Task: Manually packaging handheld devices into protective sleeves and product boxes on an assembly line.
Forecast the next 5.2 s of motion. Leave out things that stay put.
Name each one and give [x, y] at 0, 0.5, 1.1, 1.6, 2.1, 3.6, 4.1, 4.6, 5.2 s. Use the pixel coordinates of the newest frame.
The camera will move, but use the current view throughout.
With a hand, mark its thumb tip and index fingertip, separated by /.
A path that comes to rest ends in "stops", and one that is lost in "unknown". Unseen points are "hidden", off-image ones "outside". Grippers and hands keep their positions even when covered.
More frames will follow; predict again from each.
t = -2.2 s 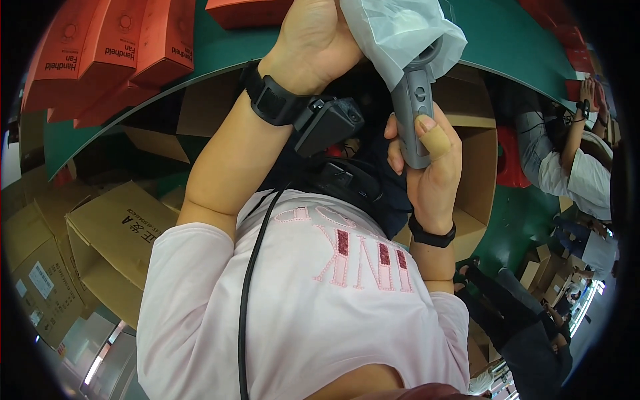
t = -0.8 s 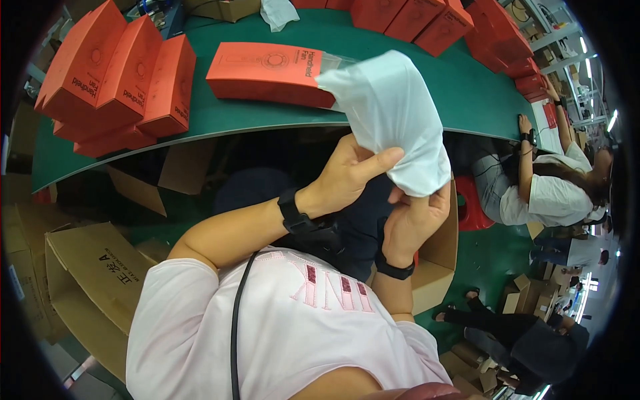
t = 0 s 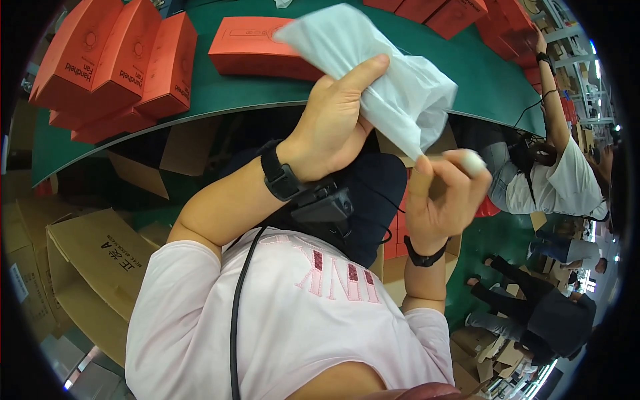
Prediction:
grey handheld fan in white sleeve: [375, 80] [390, 234] [385, 59] [356, 60] [369, 62] hidden hidden hidden hidden
red Handheld Fan box: [262, 48] [262, 48] [270, 48] [272, 47] [275, 48] [370, 21] [374, 30] outside outside
left hand: [383, 59]/[391, 58] [358, 191]/[381, 181] [321, 76]/[326, 12] [330, 73]/[345, 27] [325, 78]/[337, 41] [398, 53]/outside [385, 77]/[328, 5] [280, 161]/[277, 145] [250, 167]/[250, 154]
right hand: [405, 155]/[432, 149] [398, 181]/[372, 167] [404, 65]/[385, 34] [351, 42]/[353, 21] [395, 88]/[403, 74] [363, 17]/outside [360, 19]/outside outside outside

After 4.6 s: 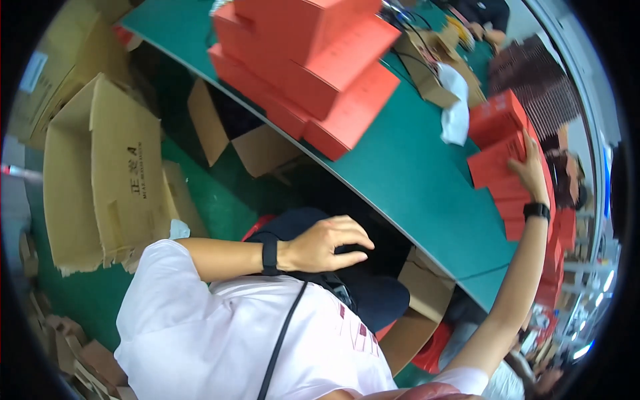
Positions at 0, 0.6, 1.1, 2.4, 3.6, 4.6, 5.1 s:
red Handheld Fan box: [500, 162] [497, 151] hidden hidden [527, 192] hidden hidden
red Handheld Fan box: [310, 20] [310, 20] [310, 20] [445, 225] [422, 239] [452, 242] [446, 237]
left hand: [362, 259]/[370, 247] [339, 245]/[348, 237] [347, 246]/[353, 238] [425, 259]/[472, 252] [408, 271]/[449, 272] [428, 266]/[483, 247] [425, 264]/[480, 246]
right hand: [515, 165]/[528, 132] [520, 156]/[523, 122] [351, 47]/outside [450, 285]/[452, 273] [424, 280]/[435, 263] [457, 295]/[469, 282] [447, 287]/[464, 266]

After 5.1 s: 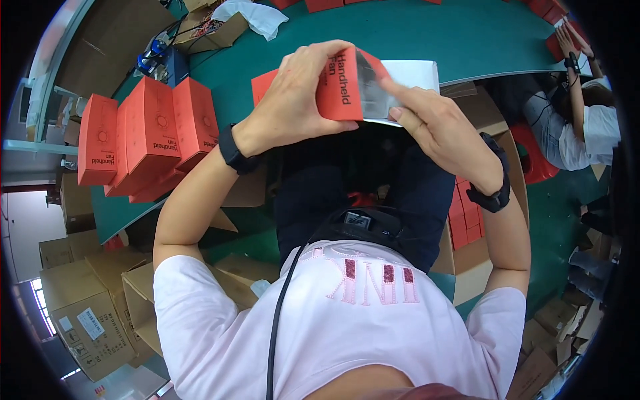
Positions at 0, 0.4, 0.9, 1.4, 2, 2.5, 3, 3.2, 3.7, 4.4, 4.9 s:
red Handheld Fan box: [325, 90] [319, 95] [274, 86] [277, 87] [249, 103] stops
clear plastic tray: [372, 95] [375, 91] [358, 68] [320, 70] stops
grey handheld fan in white sleeve: hidden hidden [358, 58] [364, 56] [329, 32] [345, 59] [343, 75] [354, 79] [401, 100] [395, 116] [393, 113]
left hand: [351, 126]/[355, 51] [342, 123]/[353, 56] [338, 87]/[323, 41] [349, 74]/[328, 41] [357, 55]/[334, 16] [300, 12]/[320, 1] [296, 38]/[307, 29] [302, 44]/[315, 33] [294, 9]/outside [331, 32]/[355, 27] [330, 29]/[355, 23]
right hand: [397, 114]/[379, 80] [380, 79]/[376, 66] [383, 38]/[379, 26] outside [323, 12]/[322, 4] [433, 100]/[436, 83] [427, 112]/[414, 93] [412, 112]/[406, 88] [430, 140]/[410, 146] [425, 157]/[399, 156] [428, 157]/[401, 144]

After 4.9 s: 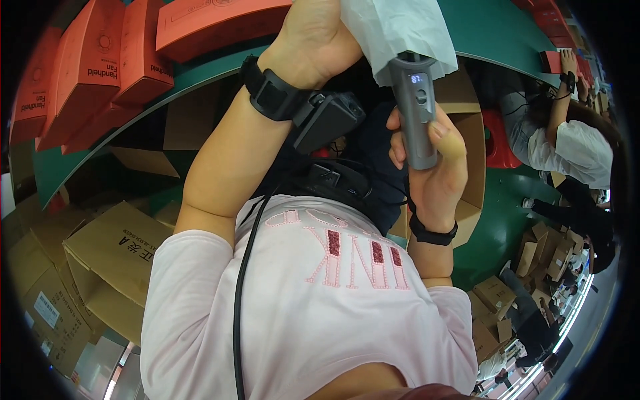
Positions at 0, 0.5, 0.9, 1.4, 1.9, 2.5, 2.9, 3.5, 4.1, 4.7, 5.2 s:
red Handheld Fan box: [220, 25] [220, 25] [220, 25] [220, 25] [220, 25] [227, 18] [231, 12] outside outside outside outside
grey handheld fan in white sleeve: [408, 62] [444, 33] [439, 36] [419, 9] [399, 136] outside outside hidden hidden hidden hidden
left hand: outside [423, 13]/outside [450, 68]/[451, 50] [454, 46]/[447, 23] [360, 93]/[374, 70] [280, 31]/outside [275, 25]/outside [417, 14]/outside outside [394, 35]/outside [260, 101]/[253, 83]
right hand: [438, 121]/[399, 98] [445, 101]/[463, 81] [448, 99]/[456, 82] [431, 102]/[449, 76] [388, 155]/[377, 70] outside outside outside outside outside unknown

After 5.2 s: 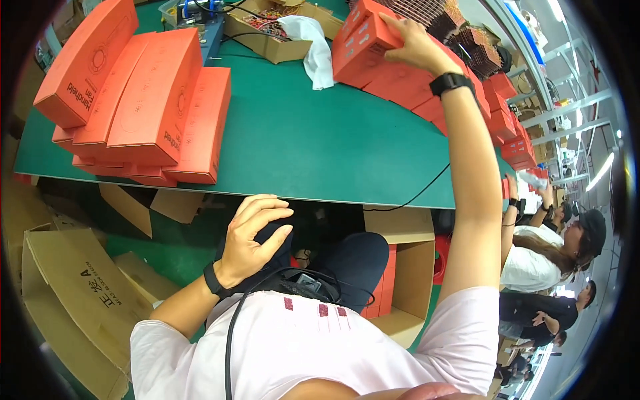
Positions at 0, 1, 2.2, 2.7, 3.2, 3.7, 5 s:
red Handheld Fan box: [365, 48] [333, 64] hidden hidden hidden hidden hidden
red Handheld Fan box: [158, 98] [209, 109] [372, 197] [353, 202] [360, 209] [351, 212] [387, 190]
left hand: [287, 228]/[287, 213] [232, 244]/[207, 213] [384, 232]/[426, 202] [362, 234]/[413, 218] [355, 229]/[404, 210] [344, 232]/[392, 214] [355, 210]/[405, 158]
right hand: [383, 51]/[378, 8] [233, 160]/[222, 105] [408, 224]/[410, 197] [385, 236]/[387, 208] [390, 237]/[391, 212] [382, 242]/[383, 215] [404, 226]/[407, 209]

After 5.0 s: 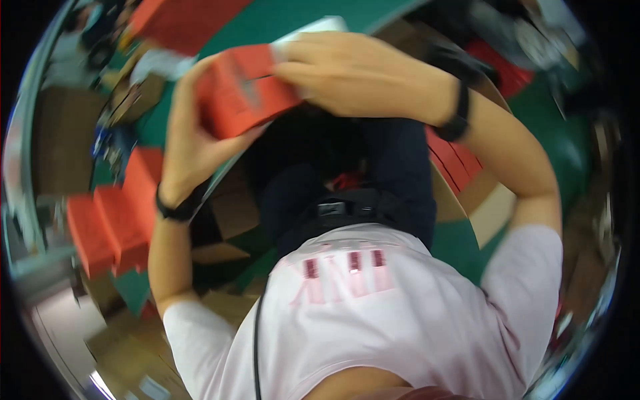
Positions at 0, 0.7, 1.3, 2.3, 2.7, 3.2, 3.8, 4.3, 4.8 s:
red Handheld Fan box: [245, 90] [262, 109] [243, 100] [204, 119] [202, 122] [177, 149] stops
clear plastic tray: hidden [298, 102] [281, 81] [274, 59] [254, 75] stops
grey handheld fan in white sleeve: hidden hidden hidden [275, 51] [241, 36] [211, 50] [250, 77] [267, 88] [270, 93]
left hand: [256, 128]/[221, 57] [264, 143]/[254, 64] [259, 132]/[242, 59] [268, 74]/[227, 42] [267, 61]/[227, 36] [139, 54]/[157, 31] [165, 59]/[184, 41] [192, 71]/[212, 50] [188, 64]/[205, 43]
right hand: [318, 87]/[294, 72] [292, 92]/[279, 72] [285, 82]/[274, 61] [273, 33]/[273, 24] [225, 4]/outside [289, 13]/[279, 3] [284, 109]/[290, 88] [309, 105]/[298, 99] [314, 115]/[292, 100]

